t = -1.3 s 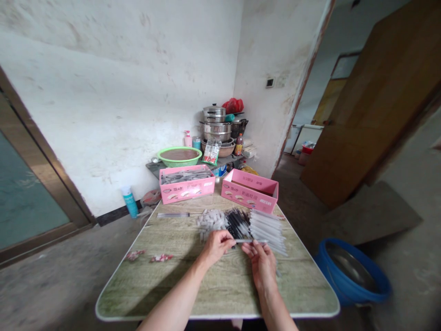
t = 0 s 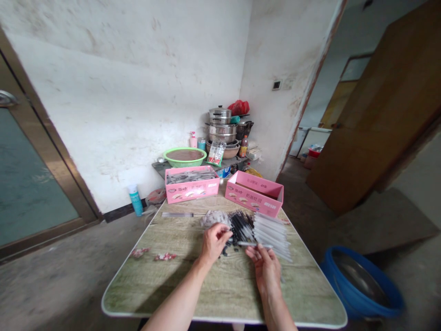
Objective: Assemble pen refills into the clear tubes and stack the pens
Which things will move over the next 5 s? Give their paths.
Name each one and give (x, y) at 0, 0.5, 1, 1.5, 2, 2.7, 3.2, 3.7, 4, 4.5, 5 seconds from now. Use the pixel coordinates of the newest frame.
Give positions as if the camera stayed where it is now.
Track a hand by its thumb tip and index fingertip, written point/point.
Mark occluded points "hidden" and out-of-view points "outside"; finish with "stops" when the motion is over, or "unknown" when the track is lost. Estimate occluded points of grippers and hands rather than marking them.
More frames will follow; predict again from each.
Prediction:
clear pen tube: (255, 245) (255, 246) (255, 246) (253, 245) (249, 244) (234, 244) stops
left hand: (229, 234)/(230, 232) (226, 231)/(230, 229) (228, 227)/(227, 227) (233, 234)/(230, 232) (232, 232)/(230, 231) (224, 225)/(225, 222) (226, 226)/(228, 222) (228, 226)/(230, 223) (226, 225)/(228, 222) (224, 224)/(224, 223) (224, 225)/(221, 226)
right hand: (257, 245)/(261, 249) (256, 245)/(260, 249) (258, 248)/(262, 248) (257, 248)/(261, 249) (255, 248)/(257, 249) (239, 254)/(235, 249) (240, 251)/(240, 264) (244, 250)/(238, 261) (243, 248)/(236, 260) (241, 250)/(238, 261) (241, 252)/(239, 252)

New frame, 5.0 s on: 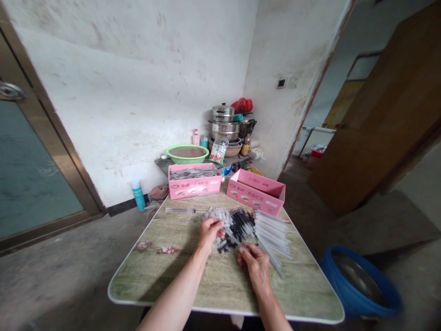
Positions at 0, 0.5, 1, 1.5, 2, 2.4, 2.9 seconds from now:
clear pen tube: (236, 241) (237, 242) (237, 261) (234, 247) (243, 242) (251, 238) (243, 237)
left hand: (225, 221)/(223, 223) (225, 220)/(223, 222) (230, 227)/(232, 227) (226, 222)/(226, 224) stops
right hand: (242, 247)/(240, 247) (241, 247)/(239, 250) (235, 243)/(228, 256) (231, 242)/(235, 256) unknown

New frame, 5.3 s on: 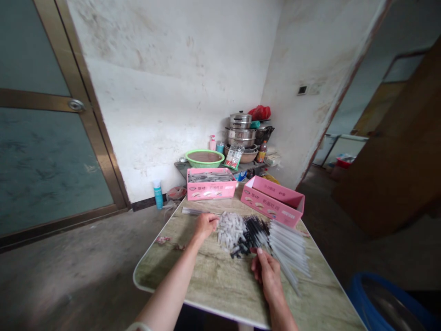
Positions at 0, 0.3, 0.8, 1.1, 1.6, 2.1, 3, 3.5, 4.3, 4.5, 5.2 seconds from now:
clear pen tube: hidden hidden hidden hidden hidden (279, 252) (262, 246) (264, 239) (272, 239) (267, 240) (249, 244)
thin black pen refill: hidden hidden hidden hidden (246, 242) (237, 234) (242, 240) (241, 232) (250, 236) (250, 236) hidden
right hand: (259, 249)/(251, 252) (269, 251)/(262, 259) (261, 240)/(262, 238) (263, 241)/(262, 244) (251, 247)/(247, 242) (278, 254)/(280, 256) (266, 237)/(265, 240) (269, 239)/(269, 239) (275, 239)/(277, 239) (272, 239)/(273, 238) (254, 244)/(254, 242)

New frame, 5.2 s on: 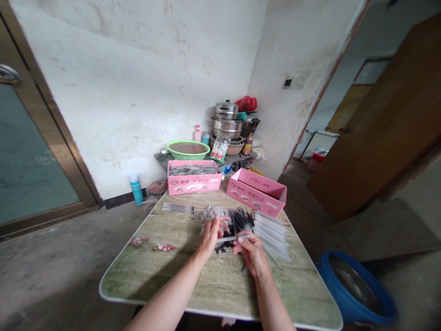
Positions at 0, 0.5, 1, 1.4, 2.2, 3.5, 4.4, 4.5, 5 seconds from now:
clear pen tube: (234, 238) (253, 228) (248, 230) (243, 230) stops
left hand: (217, 216)/(228, 219) (242, 253)/(243, 254) (230, 227)/(232, 224) (225, 221)/(226, 221) (225, 221)/(227, 222) (226, 224)/(225, 223) (225, 222)/(224, 220) (223, 219)/(223, 223) (225, 222)/(226, 223)
right hand: (240, 238)/(240, 236) (257, 234)/(260, 232) (251, 234)/(253, 231) (248, 234)/(249, 232) (247, 235)/(248, 232) (248, 233)/(248, 243) stops

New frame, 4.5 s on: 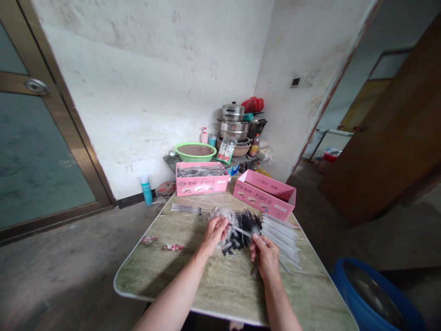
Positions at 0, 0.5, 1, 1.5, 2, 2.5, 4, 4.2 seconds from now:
clear pen tube: (248, 234) (248, 236) (247, 236) (252, 239) (256, 240) (248, 235) (237, 238) (236, 238)
left hand: (229, 221)/(230, 225) (232, 224)/(233, 225) (233, 225)/(232, 233) (238, 235)/(237, 236) (217, 224)/(218, 224) (222, 221)/(220, 220) (229, 222)/(232, 224) (231, 224)/(233, 223)
right hand: (255, 235)/(253, 244) (255, 236)/(254, 245) (255, 235)/(256, 245) (257, 235)/(254, 243) (257, 234)/(250, 237) (250, 236)/(243, 240) (239, 243)/(237, 253) (238, 243)/(236, 253)

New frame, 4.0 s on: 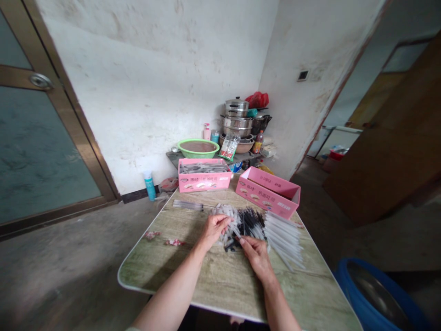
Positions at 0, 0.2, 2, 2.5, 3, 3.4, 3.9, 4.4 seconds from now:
thin black pen refill: hidden hidden hidden hidden hidden (241, 228) (222, 216) (220, 211)
right hand: (241, 240)/(239, 250) (240, 240)/(238, 250) (254, 237)/(251, 241) (251, 235)/(251, 238) (249, 238)/(248, 242) (248, 237)/(246, 238) (273, 243)/(273, 242) (275, 247)/(274, 249)

